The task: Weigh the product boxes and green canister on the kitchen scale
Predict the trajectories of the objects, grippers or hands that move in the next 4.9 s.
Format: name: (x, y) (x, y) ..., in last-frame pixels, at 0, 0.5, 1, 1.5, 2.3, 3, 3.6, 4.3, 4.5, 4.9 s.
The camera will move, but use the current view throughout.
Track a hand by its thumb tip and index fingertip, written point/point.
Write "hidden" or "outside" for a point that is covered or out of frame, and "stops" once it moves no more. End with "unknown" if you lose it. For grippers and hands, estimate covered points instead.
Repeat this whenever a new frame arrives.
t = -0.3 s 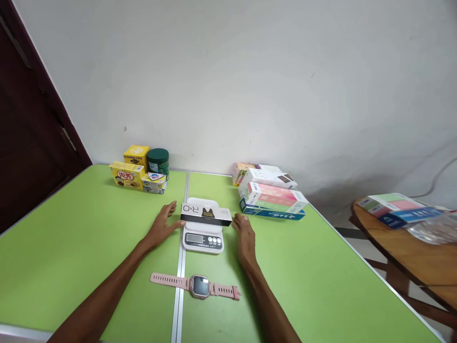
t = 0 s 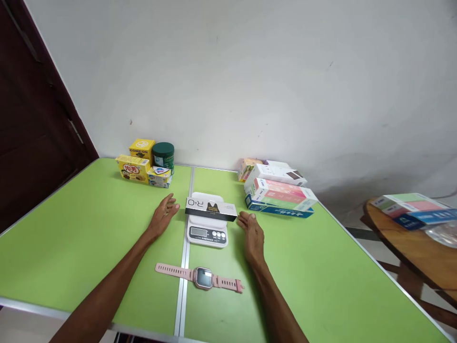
black and white R&O box: (211, 210) (205, 208) (136, 195) (136, 190) stops
pink toothpaste box: (283, 192) (283, 192) (283, 192) (283, 192) (283, 192) (270, 190) (211, 208) stops
left hand: (178, 205)/(173, 194) (183, 206)/(182, 193) (127, 195)/(121, 188) (121, 188)/(110, 183) (254, 197)/(247, 176) (244, 195)/(240, 181) (187, 211)/(183, 196) (177, 204)/(174, 200) (182, 207)/(174, 194) (189, 213)/(185, 197)
right hand: (252, 215)/(239, 213) (231, 216)/(227, 207) (146, 196)/(152, 191) (138, 206)/(149, 192) (328, 195)/(322, 192) (313, 197)/(300, 189) (248, 214)/(241, 208) (249, 216)/(237, 215) (249, 216)/(239, 212) (238, 217)/(232, 210)

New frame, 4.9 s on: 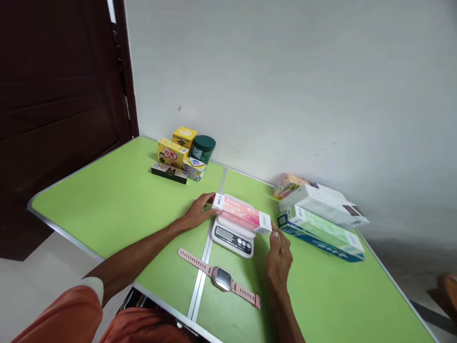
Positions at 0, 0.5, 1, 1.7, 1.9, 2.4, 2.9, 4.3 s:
pink toothpaste box: (241, 212) (178, 169) (171, 166) stops
light green toothpaste box: (326, 230) (326, 230) (326, 230) (326, 230) (326, 230) (328, 236) (314, 231) (239, 214)
left hand: (220, 210)/(218, 193) (163, 166)/(159, 157) (157, 167)/(152, 160) (237, 189)/(225, 166) (301, 222)/(292, 191) (306, 233)/(300, 216) (285, 227)/(285, 205) (209, 197)/(204, 189)
right hand: (276, 232)/(266, 222) (197, 178)/(198, 173) (182, 173)/(190, 169) (388, 255)/(381, 255) (379, 245)/(371, 243) (382, 261)/(352, 249) (366, 267)/(343, 249) (286, 238)/(271, 227)

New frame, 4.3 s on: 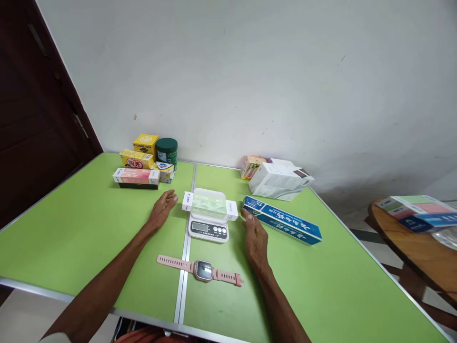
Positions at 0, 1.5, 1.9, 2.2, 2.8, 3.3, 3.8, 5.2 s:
light green toothpaste box: (210, 206) (136, 170) stops
blue toothpaste box: (282, 220) (282, 220) (282, 220) (285, 220) (233, 200) (213, 201) (213, 201) (134, 162)
left hand: (177, 198)/(175, 191) (141, 180)/(118, 165) (250, 218)/(226, 189) (270, 204)/(240, 194) (219, 194)/(198, 183) (173, 193)/(166, 186) (176, 198)/(168, 187) (130, 170)/(104, 159)
right hand: (249, 215)/(240, 209) (197, 189)/(204, 178) (333, 233)/(334, 234) (322, 228)/(317, 226) (268, 217)/(269, 205) (260, 211)/(259, 209) (262, 213)/(255, 209) (208, 180)/(208, 174)

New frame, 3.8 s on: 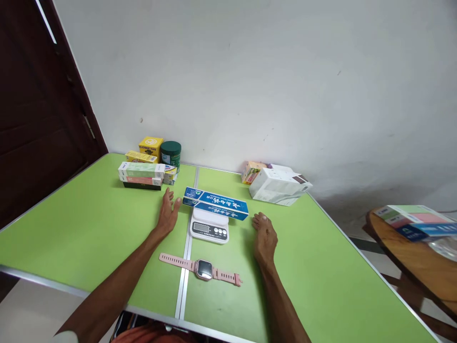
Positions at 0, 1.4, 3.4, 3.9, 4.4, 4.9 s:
blue toothpaste box: (216, 203) (141, 163) stops
large white box: (279, 187) (279, 187) (317, 234) (317, 244) (241, 204) (216, 198)
orange tissue pack: (252, 171) (252, 171) (273, 203) (273, 208) stops
purple and white pack: (281, 168) (281, 168) (315, 207) (307, 214) stops
left hand: (180, 199)/(172, 188) (138, 170)/(113, 158) (295, 243)/(266, 190) (327, 293)/(280, 218) (235, 240)/(206, 192) (195, 208)/(180, 183)
right hand: (263, 216)/(256, 213) (212, 183)/(211, 176) (351, 213)/(341, 211) (375, 273)/(330, 241) (273, 225)/(265, 205) (252, 213)/(241, 204)

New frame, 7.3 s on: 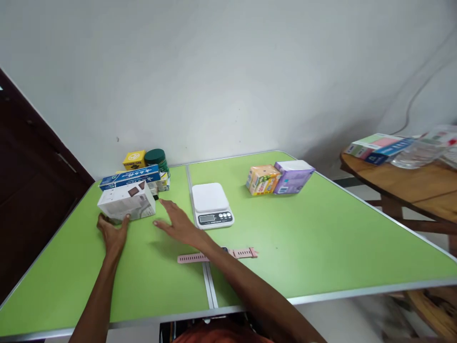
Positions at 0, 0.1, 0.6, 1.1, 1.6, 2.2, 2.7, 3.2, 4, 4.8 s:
orange tissue pack: (263, 180) (263, 180) (263, 180) (266, 180) (217, 190) (210, 192) (210, 192) (209, 193) (126, 223) (126, 222)
left hand: (130, 215)/(109, 211) (130, 215)/(103, 212) (254, 187)/(234, 161) (267, 188)/(257, 173) (218, 197)/(209, 182) (181, 192)/(180, 195) (201, 199)/(185, 185) (212, 201)/(202, 186) (131, 228)/(121, 217) (261, 193)/(240, 171)
right hand: (146, 224)/(154, 199) (165, 220)/(167, 198) unknown

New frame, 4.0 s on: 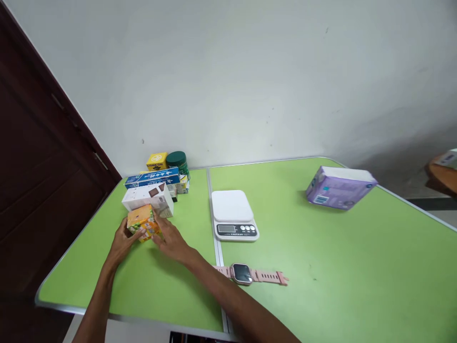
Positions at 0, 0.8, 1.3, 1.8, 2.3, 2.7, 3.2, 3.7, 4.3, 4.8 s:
purple and white pack: (341, 189) (341, 189) (340, 184) (257, 191) (238, 198) (238, 198) (238, 198) (228, 194) (174, 214) (174, 216)
left hand: (147, 229)/(139, 216) (291, 208)/(265, 180) (358, 192)/(319, 161) (262, 198)/(245, 176) (214, 196)/(206, 184) (199, 201)/(200, 201) (221, 208)/(204, 191) (229, 206)/(212, 186) (173, 224)/(166, 217) (153, 228)/(121, 222)
right hand: (150, 239)/(150, 217) (381, 198)/(378, 193) (367, 193)/(357, 185) (287, 210)/(281, 186) (272, 207)/(268, 194) (263, 219)/(260, 213) (273, 207)/(269, 193) (246, 208)/(243, 187) (183, 233)/(186, 211) (161, 265)/(160, 238)

